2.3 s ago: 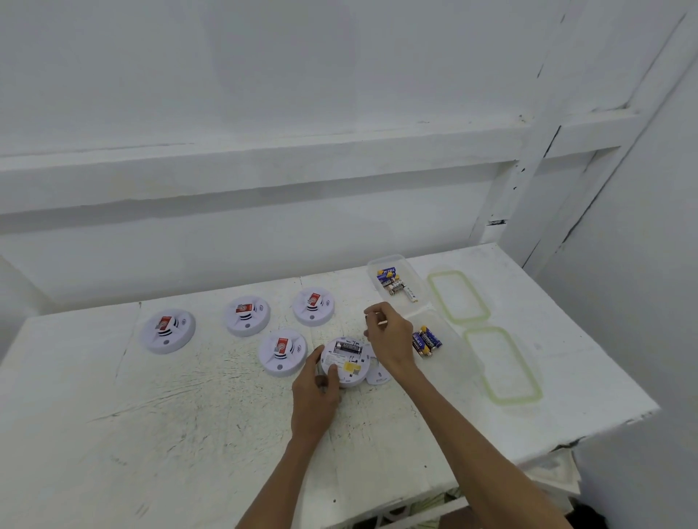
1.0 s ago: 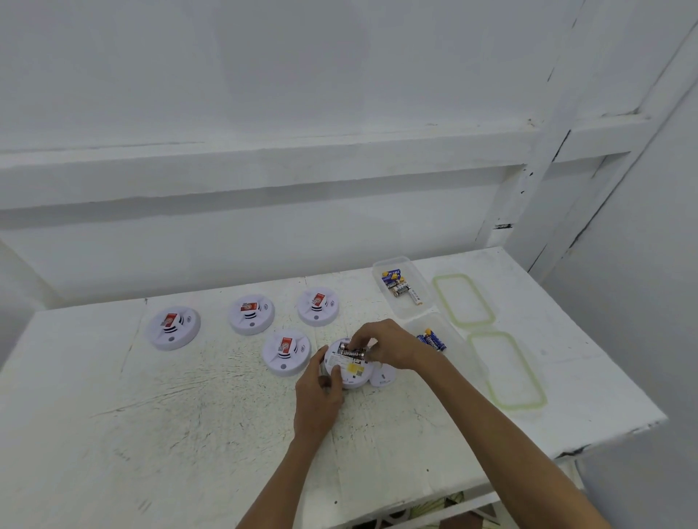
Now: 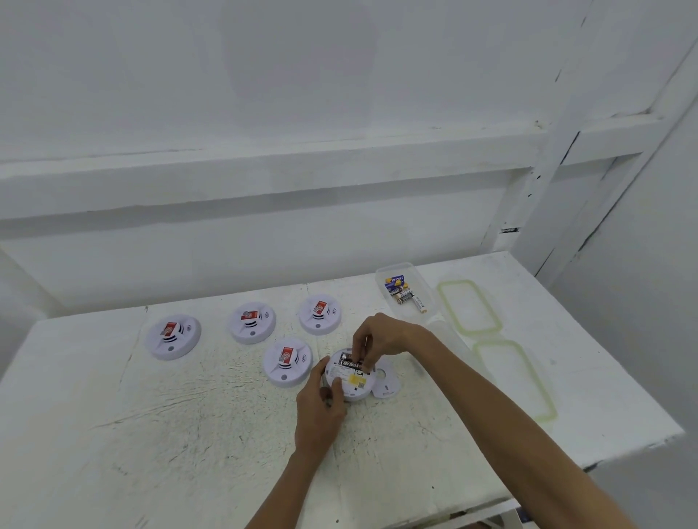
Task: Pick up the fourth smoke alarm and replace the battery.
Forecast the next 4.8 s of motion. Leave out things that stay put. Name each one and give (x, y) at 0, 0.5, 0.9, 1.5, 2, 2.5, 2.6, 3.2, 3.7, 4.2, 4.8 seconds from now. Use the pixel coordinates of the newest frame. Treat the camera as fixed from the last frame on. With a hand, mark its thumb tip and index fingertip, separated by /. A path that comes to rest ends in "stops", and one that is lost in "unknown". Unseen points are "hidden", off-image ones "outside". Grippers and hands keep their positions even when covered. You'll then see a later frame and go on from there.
white round smoke alarm: (350, 375) (349, 377) (347, 376) (335, 396) (330, 403) (334, 405) stops
white alarm mounting plate: (386, 383) (386, 383) (378, 367) (374, 378) (333, 400) (332, 402) (334, 403) (338, 398) stops
black and silver battery: (352, 364) (350, 364) (349, 366) (329, 387) hidden hidden hidden hidden hidden hidden hidden
left hand: (338, 380)/(330, 360) (335, 379)/(327, 362) (332, 385)/(324, 364) (313, 398)/(317, 390) (304, 394)/(327, 400) (309, 398)/(328, 405) (313, 400)/(330, 405) (318, 404)/(327, 408) (319, 404)/(327, 409) (318, 399)/(326, 411) (319, 402)/(329, 406)
right hand: (367, 373)/(359, 362) (359, 366)/(351, 357) (380, 367)/(376, 357) (361, 389)/(382, 365) (333, 411)/(336, 371) (335, 413)/(331, 376) (335, 413)/(331, 376) (346, 430)/(352, 379) (346, 425)/(354, 375) (346, 424)/(355, 383) (348, 414)/(351, 379)

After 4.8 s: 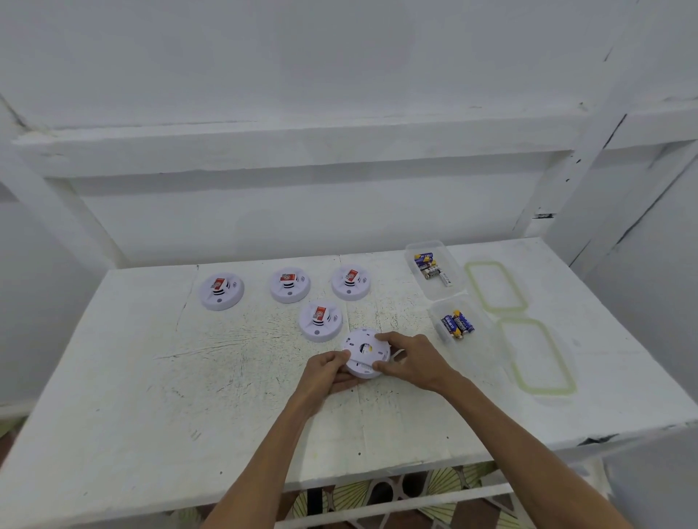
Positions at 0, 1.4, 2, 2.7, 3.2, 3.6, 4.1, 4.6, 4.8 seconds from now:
left hand: (348, 354)/(357, 360) (353, 367)/(358, 344) (353, 357)/(356, 344) (352, 356)/(356, 344) (348, 356)/(345, 356) (349, 353)/(351, 354) (355, 349)/(353, 354) (358, 354)/(354, 360) (359, 358)/(354, 361)
right hand: (374, 366)/(378, 338) (365, 369)/(367, 339) (364, 366)/(376, 338) (365, 373)/(381, 345) (364, 368)/(386, 348) (373, 367)/(388, 346) (369, 365)/(396, 344) (370, 364)/(393, 341) (368, 359)/(388, 336)

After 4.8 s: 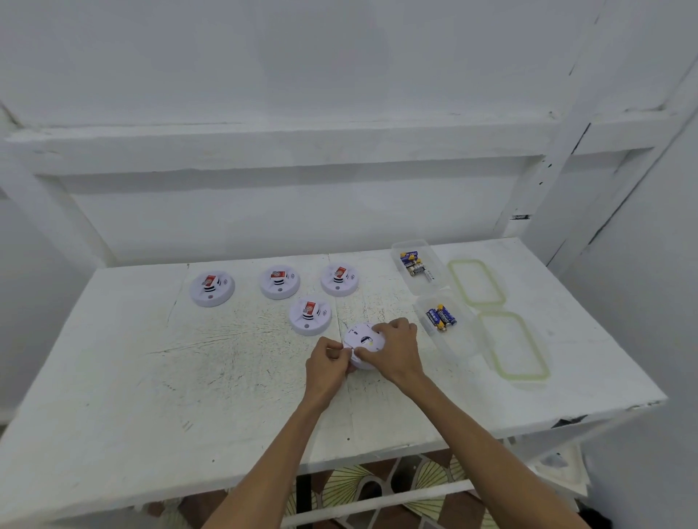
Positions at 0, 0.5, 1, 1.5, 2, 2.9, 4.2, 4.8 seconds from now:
white alarm mounting plate: (364, 340) (364, 335) (378, 322) (361, 332) stops
left hand: (347, 349)/(342, 352) (351, 351)/(346, 352) (351, 345)/(340, 345) (349, 344)/(338, 333) (345, 342)/(339, 333) (347, 348)/(343, 332) (348, 353)/(340, 335) (354, 356)/(351, 323)
right hand: (356, 350)/(375, 328) (365, 338)/(377, 345) (391, 315)/(383, 316) (369, 322)/(368, 319) (358, 337)/(368, 322) (361, 346)/(370, 320) (360, 346)/(368, 317) (356, 347)/(372, 328)

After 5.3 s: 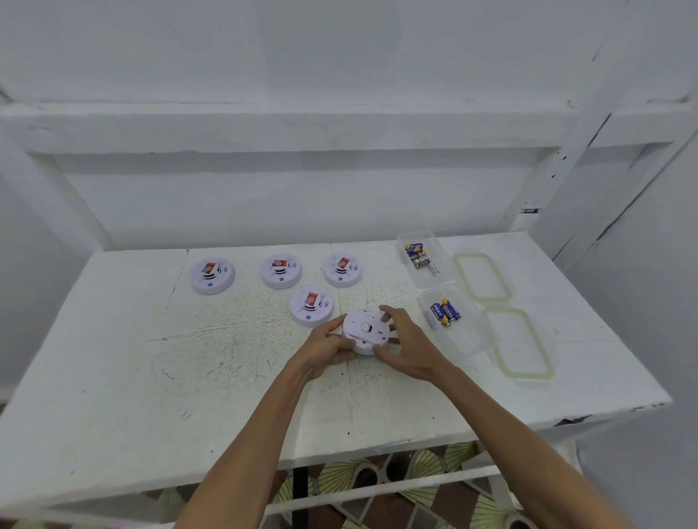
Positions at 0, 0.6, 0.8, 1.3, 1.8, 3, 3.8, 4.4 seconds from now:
left hand: (354, 348)/(358, 320) (358, 323)/(346, 333) (364, 332)/(349, 318) (351, 324)/(338, 314) (366, 330)/(351, 312) (367, 347)/(354, 315) (350, 329)/(355, 313) (350, 330)/(352, 314)
right hand: (374, 344)/(382, 307) (388, 319)/(383, 312) (391, 321)/(384, 318) (380, 312)/(375, 329) (376, 320)/(371, 328) (379, 323)/(371, 331) stops

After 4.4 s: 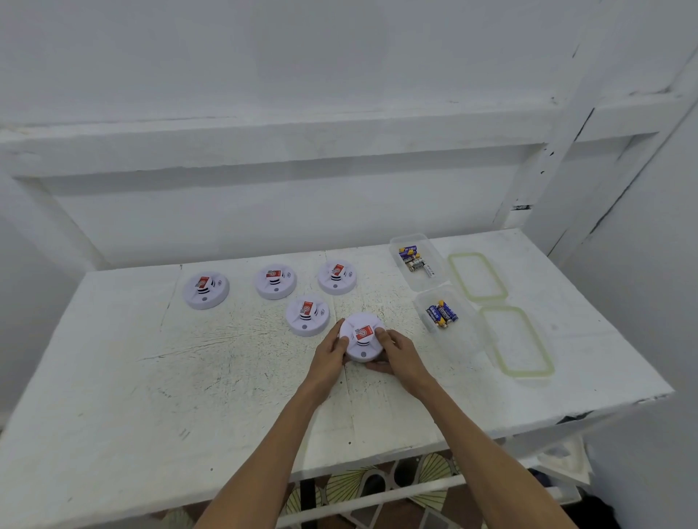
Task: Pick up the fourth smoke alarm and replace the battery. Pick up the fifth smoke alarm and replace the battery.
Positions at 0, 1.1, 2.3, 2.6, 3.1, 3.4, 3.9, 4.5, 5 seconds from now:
white round smoke alarm: (363, 336) (363, 337) (362, 337) (363, 337) (293, 350) (243, 340) (241, 329) stops
white round smoke alarm: (308, 313) (308, 313) (308, 313) (308, 313) (308, 313) (308, 313) (308, 313) (304, 315) (330, 320)
left hand: (347, 337)/(348, 321) (347, 336)/(350, 319) (346, 336)/(348, 320) (346, 337)/(348, 321) (277, 357)/(279, 341) (240, 357)/(228, 339) (235, 356)/(214, 332) (298, 345)/(289, 313) (314, 349)/(309, 315)
right hand: (377, 330)/(369, 339) (377, 330)/(369, 339) (377, 331)/(369, 338) (377, 331)/(368, 339) (307, 336)/(304, 354) (259, 351)/(266, 338) (271, 343)/(264, 327) (327, 338)/(327, 315) (342, 322)/(348, 311)

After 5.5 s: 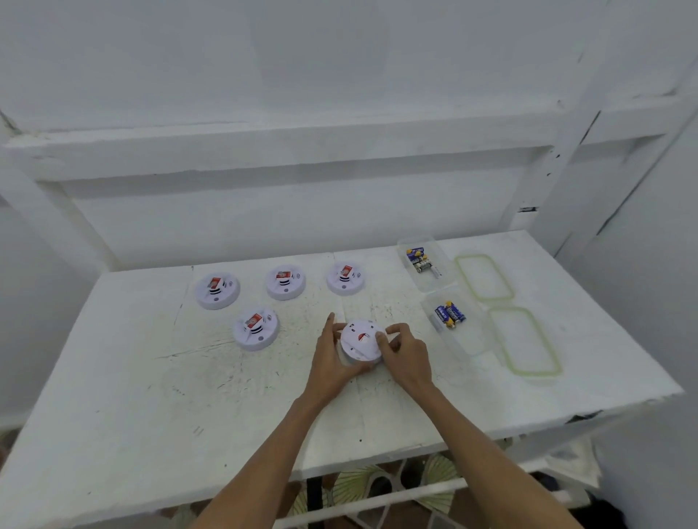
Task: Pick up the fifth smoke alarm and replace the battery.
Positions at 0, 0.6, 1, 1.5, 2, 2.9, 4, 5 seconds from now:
white round smoke alarm: (361, 342) (364, 345) (363, 345) (365, 342) (368, 341) (377, 334) (379, 333) (382, 332)
white alarm mounting plate: (362, 338) (365, 339) (365, 337) (397, 322) hidden hidden hidden (407, 344)
red battery: hidden hidden hidden (363, 329) (369, 328) (393, 331) hidden hidden
left hand: (372, 363)/(342, 319) (378, 359)/(347, 321) (378, 361)/(345, 321) (375, 367)/(351, 324) (384, 360)/(354, 323) (392, 346)/(372, 319) (392, 340)/(363, 320) (398, 350)/(366, 314)
right hand: (379, 334)/(389, 333) (360, 352)/(371, 327) (360, 348)/(369, 321) (405, 323)/(404, 316) (394, 332)/(395, 328) (384, 329)/(392, 321) (384, 318)/(389, 316) (458, 318)/(452, 326)

